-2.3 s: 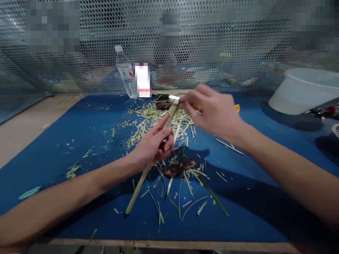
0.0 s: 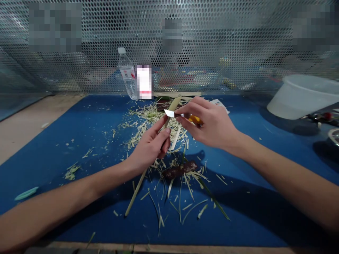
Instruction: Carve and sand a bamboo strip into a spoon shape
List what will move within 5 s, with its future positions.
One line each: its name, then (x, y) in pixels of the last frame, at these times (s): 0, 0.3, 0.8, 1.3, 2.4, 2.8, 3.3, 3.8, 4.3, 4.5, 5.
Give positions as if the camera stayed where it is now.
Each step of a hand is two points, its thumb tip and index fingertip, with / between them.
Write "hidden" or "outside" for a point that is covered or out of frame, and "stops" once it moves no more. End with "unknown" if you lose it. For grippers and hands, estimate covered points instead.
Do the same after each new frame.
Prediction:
bamboo strip with spoon-shaped end: (153, 153) (153, 155) (154, 155) (155, 157) (155, 157) (152, 160) (152, 159) (150, 160) (152, 162) (149, 161) (152, 157)
yellow utility knife: (196, 119) (197, 119) (200, 114) (218, 96) (214, 101) (203, 115) (204, 110) (192, 124) (208, 105) (195, 123) (190, 124)
left hand: (173, 129)/(172, 113) (174, 128)/(173, 113) (175, 126)/(173, 112) (175, 132)/(175, 116) (173, 131)/(174, 115) (174, 133)/(174, 119) (171, 130)/(170, 117) (168, 128)/(171, 126) (170, 130)/(175, 124) (167, 124)/(173, 129) (165, 124)/(164, 146)
right hand: (180, 119)/(176, 116) (180, 117)/(176, 114) (181, 114)/(180, 112) (204, 92)/(201, 89) (198, 99)/(195, 97) (185, 113)/(182, 110) (190, 108)/(185, 105) (179, 122)/(175, 118) (196, 102)/(192, 100) (183, 120)/(178, 113) (179, 124)/(180, 122)

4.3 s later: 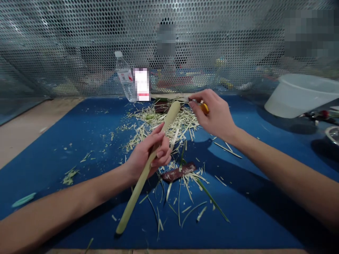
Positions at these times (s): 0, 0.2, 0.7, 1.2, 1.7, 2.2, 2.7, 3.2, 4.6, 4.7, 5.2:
bamboo strip with spoon-shaped end: (149, 166) (147, 165) (150, 161) (151, 152) (150, 145) (170, 147) (177, 151) (176, 147) (156, 140) (158, 135) (157, 133)
yellow utility knife: (204, 107) (191, 125) (187, 127) (193, 120) (198, 128) (199, 131) (199, 131) (199, 131) (177, 132) stops
left hand: (167, 133)/(172, 127) (163, 127)/(170, 132) (162, 127)/(161, 149) (156, 124)/(164, 120) (153, 120)/(161, 118) (164, 127)/(169, 124) (169, 133)/(167, 137) (166, 131)/(166, 135) (164, 133)/(162, 130) (164, 133)/(163, 129) (165, 131)/(162, 133)
right hand: (193, 104)/(189, 102) (179, 122)/(174, 116) (176, 126)/(177, 124) (183, 118)/(184, 117) (180, 128)/(182, 127) (164, 134)/(168, 143) (168, 134)/(179, 141) (174, 125)/(176, 128) (174, 134)/(170, 126) stops

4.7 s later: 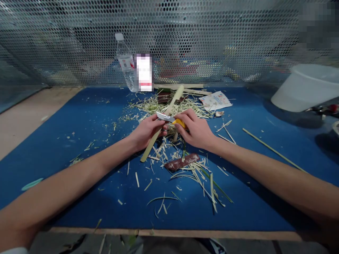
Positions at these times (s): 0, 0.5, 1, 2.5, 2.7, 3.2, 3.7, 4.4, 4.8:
bamboo strip with spoon-shaped end: (162, 125) (161, 122) (162, 122) (159, 122) (160, 120) (161, 120) (158, 118) stops
left hand: (167, 122)/(167, 118) (169, 120)/(167, 122) (172, 122)/(169, 122) (169, 119)/(163, 127) (171, 121)/(167, 127) (171, 117)/(162, 133) (166, 113)/(164, 122) (167, 118)/(163, 128) (167, 116)/(163, 125)

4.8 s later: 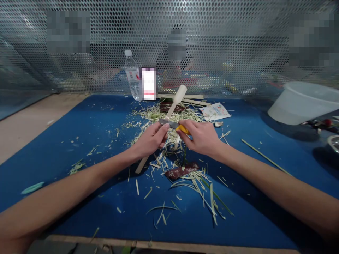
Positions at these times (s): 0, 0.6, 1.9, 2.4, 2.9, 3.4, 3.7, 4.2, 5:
bamboo strip with spoon-shaped end: (161, 128) (159, 133) (158, 135) (161, 133) (160, 133) (164, 128) (165, 126) (164, 129) (163, 131)
yellow utility knife: (185, 129) (182, 130) (183, 131) (189, 128) (188, 128) (194, 125) stops
left hand: (170, 125)/(166, 133) (167, 122)/(164, 132) (170, 124)/(164, 135) (174, 128)/(167, 140) (172, 126)/(165, 140) (176, 128)/(172, 131) (176, 128)/(173, 133) (171, 128)/(172, 131) (174, 128)/(170, 135)
right hand: (178, 131)/(178, 124) (175, 132)/(177, 127) (176, 132)/(178, 127) (178, 132)/(183, 127) (176, 129)/(185, 126) (178, 129)/(191, 124) (181, 128)/(192, 123) (180, 128)/(182, 124) (180, 129)/(186, 125)

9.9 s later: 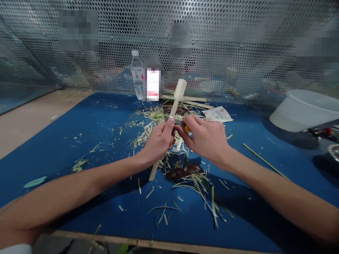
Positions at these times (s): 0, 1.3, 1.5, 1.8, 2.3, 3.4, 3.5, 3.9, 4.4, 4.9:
bamboo strip with spoon-shaped end: (167, 129) (167, 124) (166, 124) (167, 118) (165, 118) (161, 122) (162, 123) (161, 125) (162, 128) (163, 130)
yellow utility knife: (192, 128) (194, 127) (195, 127) (201, 125) (196, 128) (195, 116) (195, 116) (191, 121) stops
left hand: (175, 118)/(171, 135) (177, 118)/(173, 132) (178, 118)/(171, 132) (183, 120)/(170, 133) (178, 120)/(170, 132) (168, 112)/(163, 129) (167, 114)/(166, 127) (167, 116)/(167, 123) (169, 118)/(174, 121) (173, 122)/(175, 120)
right hand: (178, 128)/(186, 128) (181, 128)/(188, 128) (182, 126)/(189, 126) (184, 126)/(196, 125) (181, 128)/(190, 128) (189, 120)/(187, 115) (191, 119)/(185, 116) (184, 124)/(184, 129) (187, 130)/(185, 126) (189, 124)/(186, 126)

